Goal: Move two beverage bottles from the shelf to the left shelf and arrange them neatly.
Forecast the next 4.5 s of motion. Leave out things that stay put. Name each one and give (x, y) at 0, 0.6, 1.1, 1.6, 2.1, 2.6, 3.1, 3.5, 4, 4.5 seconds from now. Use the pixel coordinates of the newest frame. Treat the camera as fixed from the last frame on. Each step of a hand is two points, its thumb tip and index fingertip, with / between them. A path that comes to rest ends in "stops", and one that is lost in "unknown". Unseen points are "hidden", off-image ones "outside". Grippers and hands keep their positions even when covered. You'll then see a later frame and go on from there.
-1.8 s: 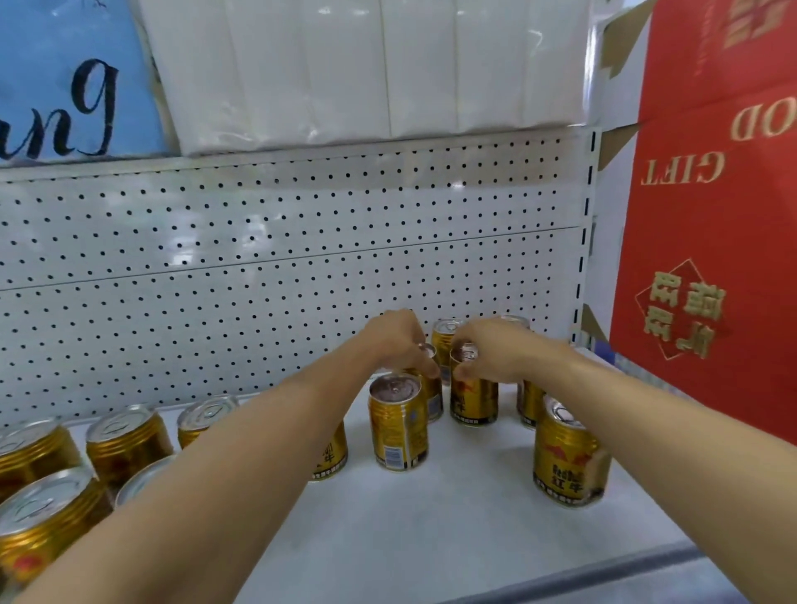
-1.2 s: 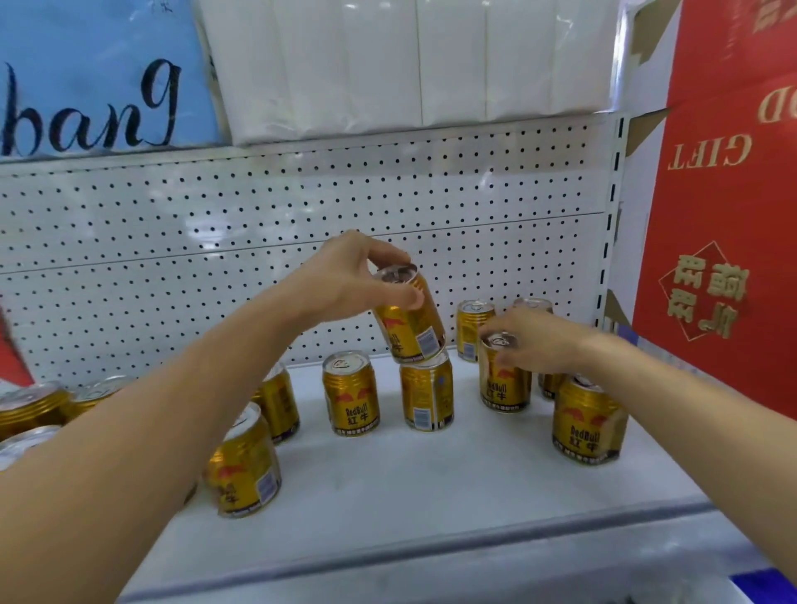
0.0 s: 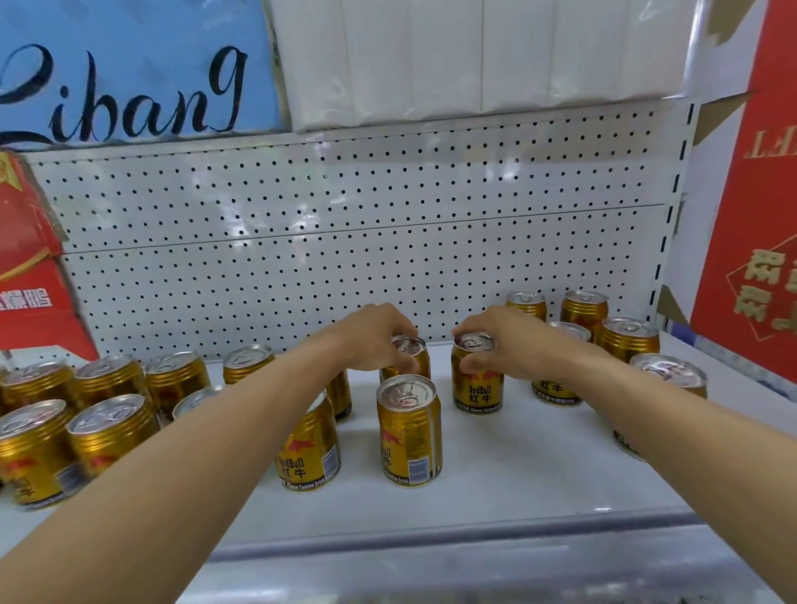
gold Red Bull can: (410, 431) (410, 431) (402, 430) (401, 429) (406, 434) (426, 447) stops
gold Red Bull can: (560, 367) (560, 367) (564, 376) (538, 438) (500, 438) stops
gold Red Bull can: (660, 396) (660, 396) (660, 396) (660, 396) (660, 396) (660, 396) (724, 393) (712, 380) (685, 371) (673, 364)
gold Red Bull can: (626, 344) (626, 344) (626, 344) (626, 344) (626, 344) (626, 344) (632, 359) (591, 370) (582, 371) (574, 372)
left hand: (420, 363)/(419, 333) (431, 343)/(437, 321) (436, 417)/(429, 369) (443, 413)/(420, 368) (443, 417)/(427, 370) (521, 373)/(506, 324) (649, 340)/(651, 305) (591, 362)/(621, 340) (599, 356)/(588, 332) (587, 358)/(583, 325)
right hand: (459, 358)/(451, 326) (471, 344)/(466, 305) (540, 349)/(538, 326) (512, 404)/(483, 364) (483, 415)/(462, 367) (620, 329)/(606, 300) (691, 375)/(658, 349) (676, 369)/(643, 331) (648, 358)/(618, 323) (633, 353)/(604, 322)

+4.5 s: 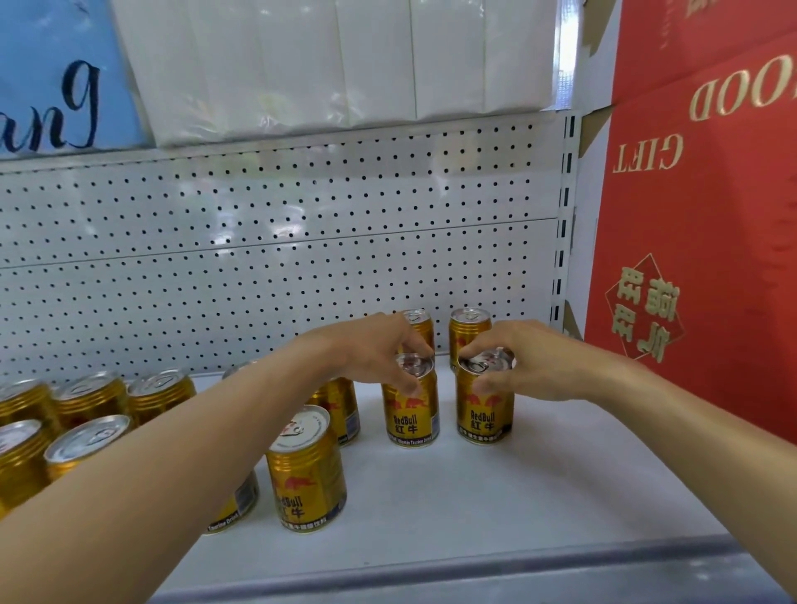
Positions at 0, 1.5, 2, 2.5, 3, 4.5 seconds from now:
gold Red Bull can: (418, 330) (416, 299) (425, 461) (415, 472) (409, 460) (409, 460)
gold Red Bull can: (470, 335) (507, 300) (512, 462) (516, 463) (510, 458) (510, 458)
left hand: (426, 386)/(438, 348) (414, 283)/(434, 233) (416, 469)/(471, 416) (428, 470)/(447, 399) (428, 386)/(421, 331) (402, 474)/(398, 359)
right hand: (470, 380)/(454, 346) (491, 267)/(486, 231) (482, 451)/(480, 395) (499, 450)/(482, 395) (467, 372)/(457, 341) (453, 449)/(446, 360)

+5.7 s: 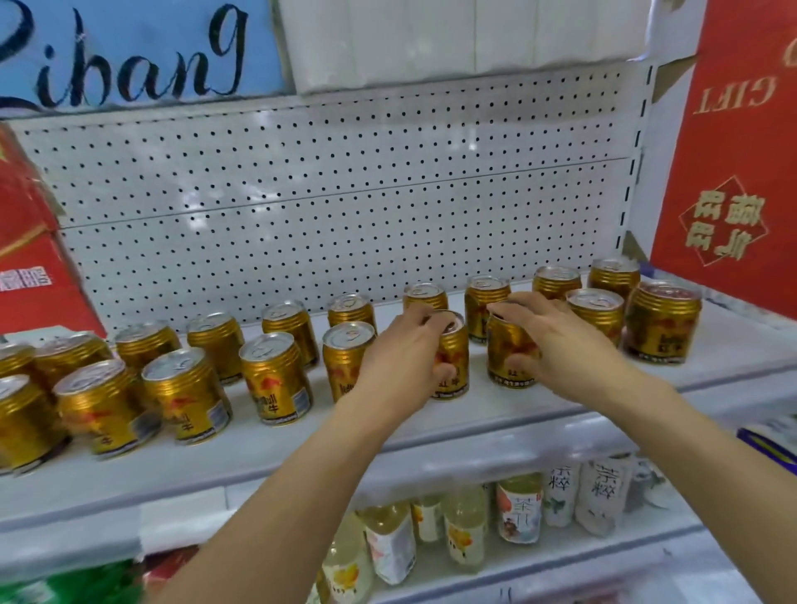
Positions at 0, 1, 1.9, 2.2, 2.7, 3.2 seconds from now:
gold Red Bull can: (446, 355) (518, 340) (518, 340) (518, 340) hidden hidden
gold Red Bull can: (512, 346) (577, 336) hidden hidden hidden hidden
left hand: (456, 362)/(454, 303) (309, 368)/(267, 307) (136, 408)/(99, 353) (126, 411)/(89, 353) outside outside
right hand: (504, 357)/(489, 297) (331, 373)/(318, 310) (148, 412)/(148, 349) (148, 408)/(151, 346) outside outside

